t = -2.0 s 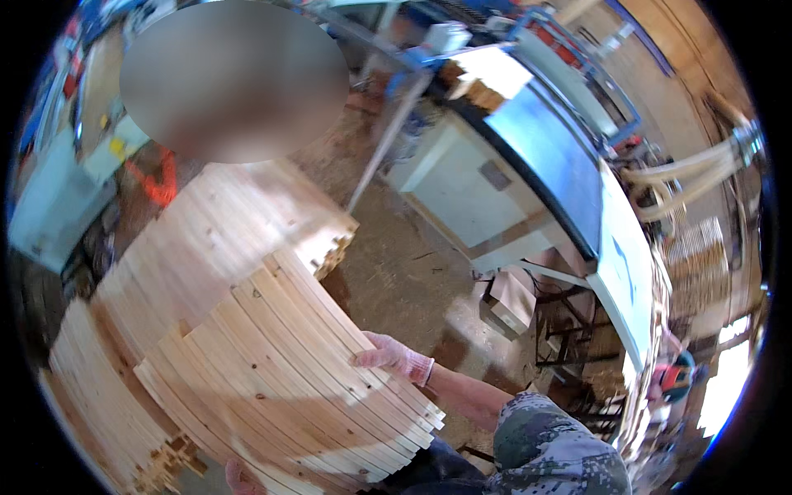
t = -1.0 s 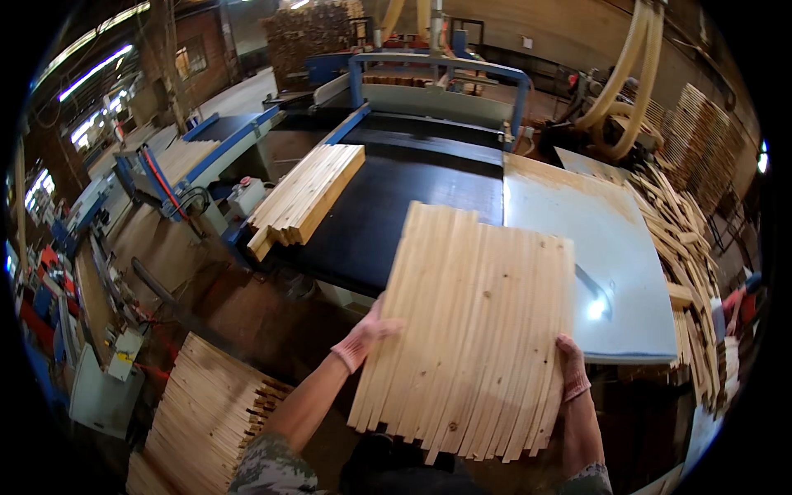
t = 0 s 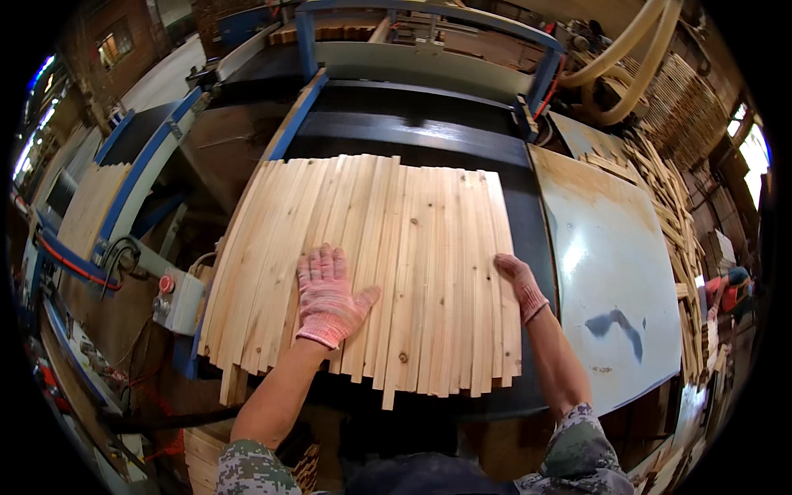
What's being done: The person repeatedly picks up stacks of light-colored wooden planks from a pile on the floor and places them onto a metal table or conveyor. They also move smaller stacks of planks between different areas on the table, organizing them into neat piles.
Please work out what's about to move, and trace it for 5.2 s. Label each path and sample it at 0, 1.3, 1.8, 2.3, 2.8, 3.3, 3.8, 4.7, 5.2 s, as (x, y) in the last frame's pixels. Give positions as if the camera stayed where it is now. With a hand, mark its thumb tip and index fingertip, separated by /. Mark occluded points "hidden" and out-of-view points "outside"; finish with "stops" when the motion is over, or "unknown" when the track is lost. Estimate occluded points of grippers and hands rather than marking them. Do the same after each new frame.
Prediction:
bundle of pale wooden planks: (415, 275) (373, 292) stops
bundle of pale wooden planks: hidden (244, 479) (244, 479) (244, 479) (249, 472) (250, 475) outside outside outside
left hand: (374, 289)/(331, 246) outside outside outside outside outside outside outside outside
right hand: (496, 257)/(486, 259) (511, 476)/(508, 474) (409, 466)/(405, 458) outside/(323, 477) (302, 462)/(303, 456) (300, 461)/(303, 457) (366, 476)/(364, 469) (312, 480)/(319, 474) outside/(360, 491)

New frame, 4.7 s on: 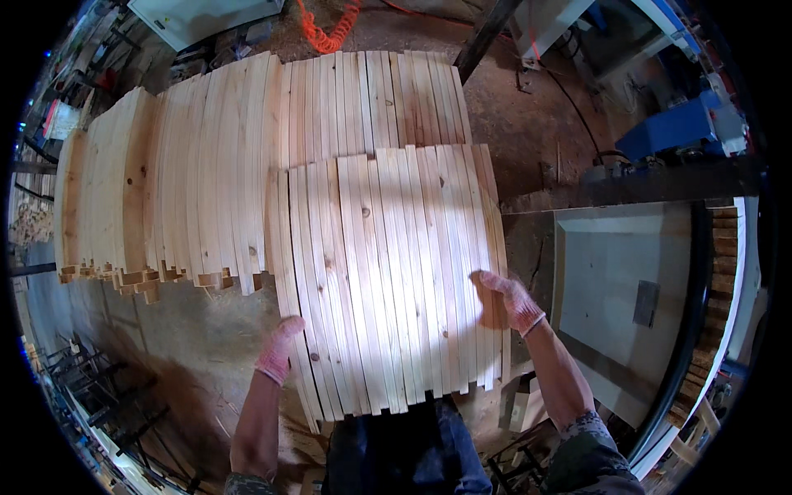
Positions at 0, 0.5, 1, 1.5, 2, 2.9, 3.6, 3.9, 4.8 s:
bundle of pale wooden planks: (390, 282) (401, 370) (444, 409) (650, 460) (618, 487) (669, 435) (665, 448) stops
left hand: (297, 319)/(304, 324) (296, 402)/(303, 398) (282, 438)/(293, 419) (566, 456)/(566, 434) (631, 458)/(624, 453) (663, 443)/(678, 419) (666, 429)/(679, 417) (666, 430)/(679, 418) (744, 276)/(748, 256)
right hand: (482, 277)/(472, 278) (496, 373)/(490, 357) (522, 461)/(534, 409) outside outside (656, 456)/(640, 458) (683, 415)/(692, 409) (677, 422)/(688, 417) (680, 414)/(673, 414)

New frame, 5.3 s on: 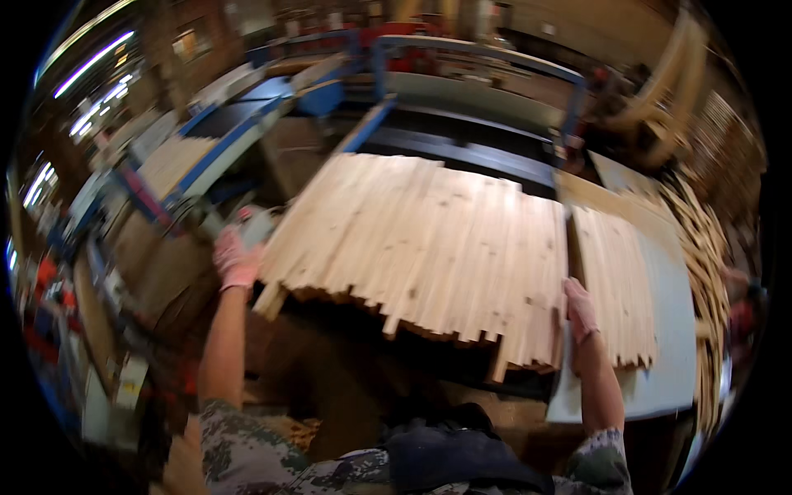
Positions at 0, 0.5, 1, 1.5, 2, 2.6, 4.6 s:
bundle of pale wooden planks: (613, 285) (622, 295) (625, 298) (620, 293) (620, 295) (620, 295) hidden
left hand: (254, 247)/(227, 228) (233, 235)/(221, 213) (233, 238)/(221, 215) (237, 246)/(224, 217) (239, 249)/(226, 222) (368, 377)/(374, 379) (551, 440)/(546, 439)
right hand: (564, 280)/(557, 279) (584, 322)/(591, 299) (582, 307)/(585, 298) (570, 319)/(575, 298) (562, 298)/(571, 290) (540, 345)/(538, 336) outside

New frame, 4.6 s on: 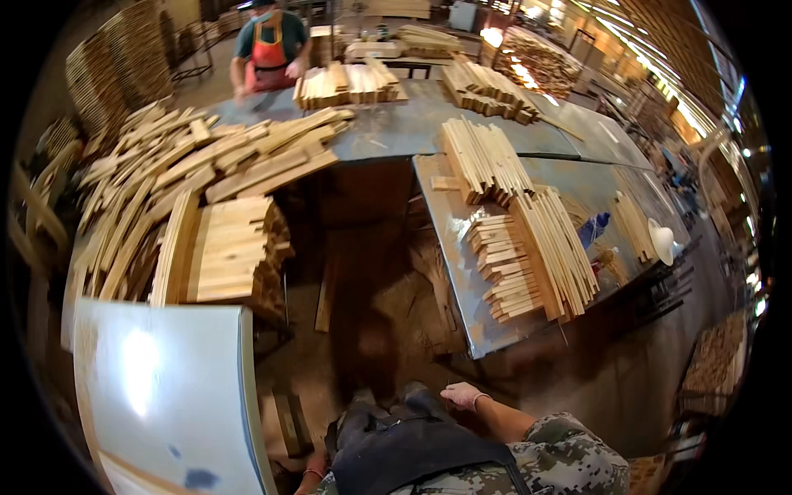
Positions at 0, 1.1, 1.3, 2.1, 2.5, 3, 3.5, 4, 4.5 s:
pair of wooden planks: hidden (343, 69) (343, 69) (344, 63) (367, 65) (366, 65) (362, 75) (360, 75) (371, 81)
left hand: (329, 451)/(329, 454) (350, 193)/(351, 190) (371, 147)/(366, 153) (347, 92)/(331, 82) (375, 90)/(360, 89) (368, 89)/(365, 93) (362, 99)/(358, 101) (357, 97)/(353, 101) (363, 103)/(359, 111)
right hand: (442, 394)/(445, 401) (407, 196)/(409, 204) (404, 171)/(406, 179) (384, 86)/(398, 80) (382, 84)/(390, 87) (372, 85)/(379, 94) (367, 89)/(375, 92) (360, 82)/(378, 84) (382, 86)/(392, 89)

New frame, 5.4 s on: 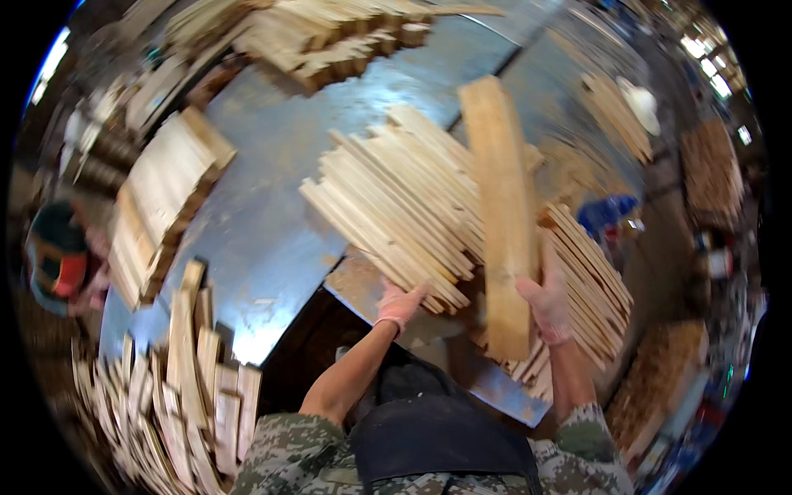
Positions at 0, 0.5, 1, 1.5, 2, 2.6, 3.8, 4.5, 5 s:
small bunch of wooden planks: (505, 217) (305, 369) outside outside outside outside hidden hidden hidden
left hand: (427, 286)/(385, 271) (376, 351)/(364, 346) (323, 487)/(323, 477) outside outside (256, 486)/(257, 472) (181, 242)/(178, 255) (183, 233)/(183, 251) (177, 213)/(175, 227)
right hand: (521, 281)/(546, 229) (405, 365)/(370, 311) outside outside outside (286, 391)/(275, 373) (217, 159)/(224, 146) (224, 138)/(230, 139) (210, 131)/(222, 135)

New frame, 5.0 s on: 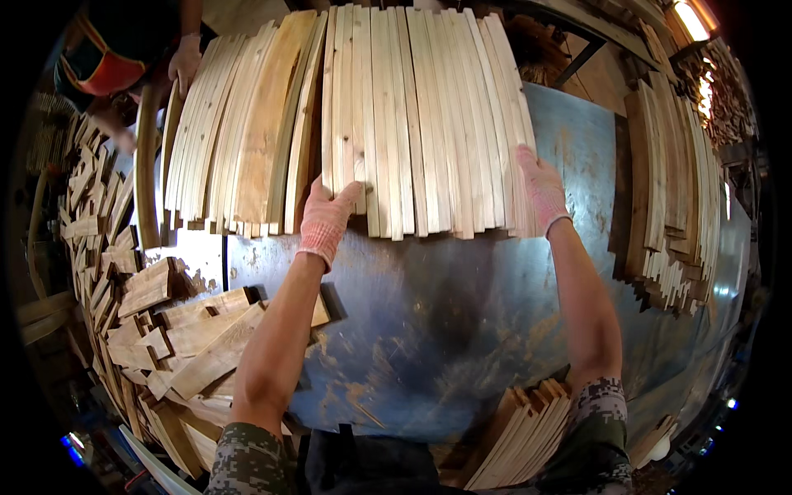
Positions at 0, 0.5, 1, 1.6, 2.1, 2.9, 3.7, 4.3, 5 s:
row of pale wooden planks: (423, 124) (449, 235) (403, 382) (398, 403) stops
single wooden plank: hidden hidden hidden hidden (390, 397) (405, 464) outside outside outside
left hand: (359, 187)/(332, 176) (384, 332)/(353, 293) (331, 439)/(312, 402) (318, 437)/(302, 417) (372, 457)/(374, 444) outside/(378, 493) outside outside (338, 483)/(341, 473)
right hand: (525, 146)/(520, 154) (544, 280)/(536, 289) (469, 428)/(472, 417) (454, 437)/(482, 424) (406, 329)/(422, 296) (471, 403)/(503, 360) outside outside outside

